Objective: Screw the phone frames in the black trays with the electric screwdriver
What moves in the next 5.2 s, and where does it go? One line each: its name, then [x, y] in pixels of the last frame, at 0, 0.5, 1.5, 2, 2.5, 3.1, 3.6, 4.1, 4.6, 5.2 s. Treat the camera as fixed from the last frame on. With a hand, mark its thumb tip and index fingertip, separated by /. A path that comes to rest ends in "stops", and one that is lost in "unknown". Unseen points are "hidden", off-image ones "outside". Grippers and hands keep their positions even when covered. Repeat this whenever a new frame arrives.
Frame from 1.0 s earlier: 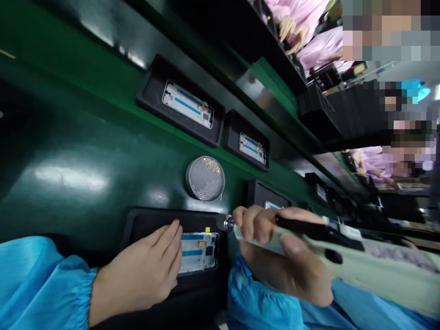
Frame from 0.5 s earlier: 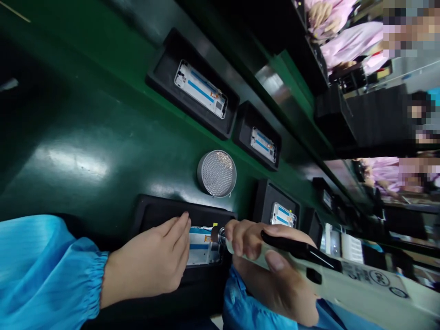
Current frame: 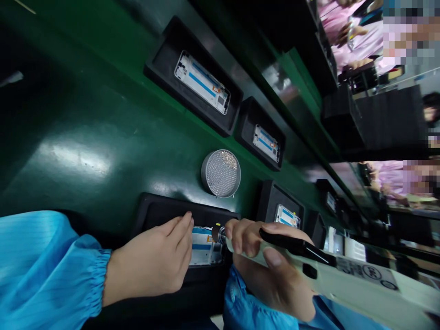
white electric screwdriver: [327, 275] [344, 285] [335, 279] [330, 281] [325, 284] [322, 287] [337, 291] hidden hidden hidden
silver phone frame with blue strips: [194, 246] [194, 246] [194, 246] [194, 246] [194, 246] [194, 246] [194, 246] [220, 288] [219, 282] [207, 275]
left hand: [187, 261]/[195, 235] [189, 266]/[195, 235] [193, 262]/[195, 243] [194, 262]/[195, 244] [196, 263]/[195, 245] [196, 261]/[195, 244] [192, 263]/[197, 238] [204, 304]/[221, 288] [209, 314]/[219, 287] [194, 292]/[220, 284]
right hand: [271, 249]/[273, 229] [337, 270]/[332, 244] [272, 253]/[281, 233] [272, 255]/[276, 234] [269, 261]/[274, 238] [262, 259]/[265, 245] [260, 255]/[266, 242] outside unknown

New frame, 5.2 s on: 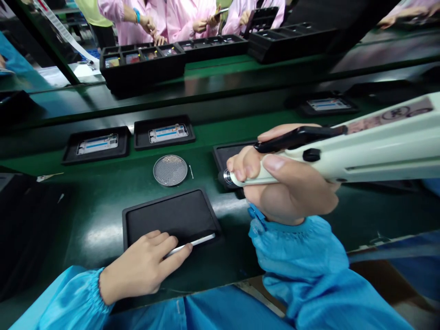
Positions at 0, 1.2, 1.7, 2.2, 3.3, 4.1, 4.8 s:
white electric screwdriver: [333, 154] hidden hidden [247, 162] [257, 154] [174, 152] [167, 154]
black tray: [172, 225] [180, 231] outside outside outside hidden hidden
silver phone frame with blue strips: [184, 245] [176, 227] outside outside outside hidden hidden
black tray: [97, 145] [97, 145] [97, 145] [97, 145] [95, 149] [158, 230] [158, 230]
silver phone frame with blue strips: [98, 144] [98, 144] [98, 144] [98, 144] [89, 148] [144, 223] [144, 223]
black tray: [164, 132] [164, 132] [164, 132] [145, 138] [180, 127] stops
silver phone frame with blue strips: [168, 134] [168, 134] [168, 134] [147, 139] [185, 127] stops
left hand: [168, 255]/[190, 245] [149, 214]/[148, 210] outside [132, 157]/[128, 151] [118, 168]/[119, 163] [173, 249]/[172, 236] [168, 240]/[172, 225]

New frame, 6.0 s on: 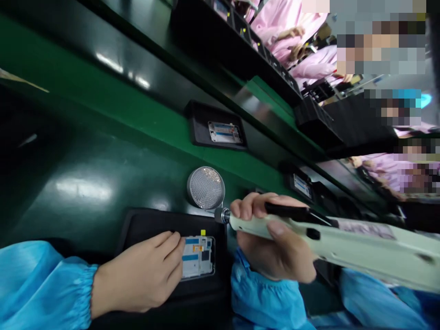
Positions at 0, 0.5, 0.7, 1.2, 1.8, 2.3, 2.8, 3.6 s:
white electric screwdriver: [333, 240] [286, 274] [282, 271] [282, 270] [282, 269] outside outside outside
silver phone frame with blue strips: [184, 258] [184, 258] [184, 258] [184, 258] [184, 258] [217, 305] [221, 319] [215, 316]
left hand: [174, 287]/[182, 256] [176, 285]/[183, 260] [175, 283]/[183, 260] [177, 282]/[184, 262] [182, 284]/[183, 255] [186, 312]/[202, 296] [197, 329]/[203, 307] [188, 321]/[211, 305]
right hand: [265, 222]/[268, 204] [229, 253]/[232, 233] [226, 252]/[229, 232] unknown

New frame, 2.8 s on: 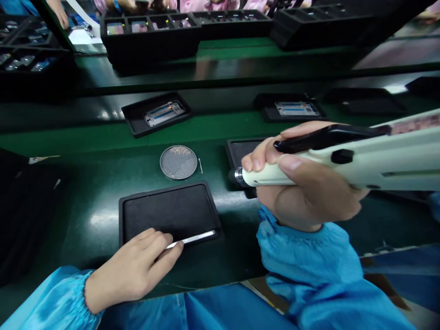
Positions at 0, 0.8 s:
white electric screwdriver: [340, 160] [367, 154]
left hand: [169, 253]/[181, 244] [169, 253]/[192, 243]

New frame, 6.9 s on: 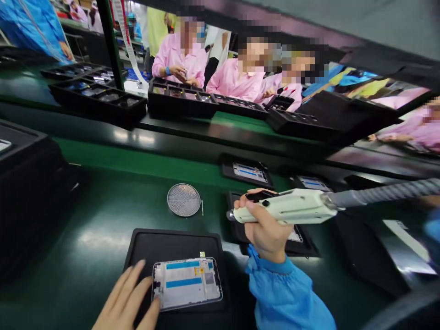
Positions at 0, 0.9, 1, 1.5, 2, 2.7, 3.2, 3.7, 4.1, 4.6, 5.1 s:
white electric screwdriver: [283, 207] [196, 180] [195, 180] [196, 181] [257, 207] [215, 213] [202, 213] [202, 215] [201, 218] [234, 218] [307, 226]
silver phone frame with blue strips: [187, 282] [187, 282] [187, 282] [187, 282] [187, 282] [187, 282] [187, 282] [187, 282] [187, 282] [186, 260] [187, 267]
right hand: [245, 200]/[252, 194] [175, 182]/[178, 177] [174, 182]/[178, 178] [173, 184]/[178, 178] [249, 198]/[246, 190] [196, 221]/[193, 208] [187, 219]/[184, 209] [187, 222]/[183, 212] [183, 225]/[182, 218] [211, 219]/[210, 206] [265, 213]/[272, 206]

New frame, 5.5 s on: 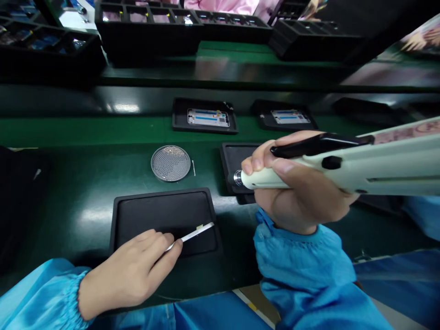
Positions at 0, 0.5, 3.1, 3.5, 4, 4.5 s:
white electric screwdriver: [340, 167] [353, 168] hidden hidden hidden hidden
black tray: [165, 225] [165, 225] [162, 211] [139, 229] [87, 110] [96, 113]
silver phone frame with blue strips: [184, 238] [187, 245] [164, 212] [141, 233] [80, 107] [94, 109]
left hand: [165, 253]/[182, 244] [163, 256]/[188, 244] [150, 208]/[149, 197] [101, 224]/[110, 218] [79, 121]/[68, 117] [143, 134]/[140, 125]

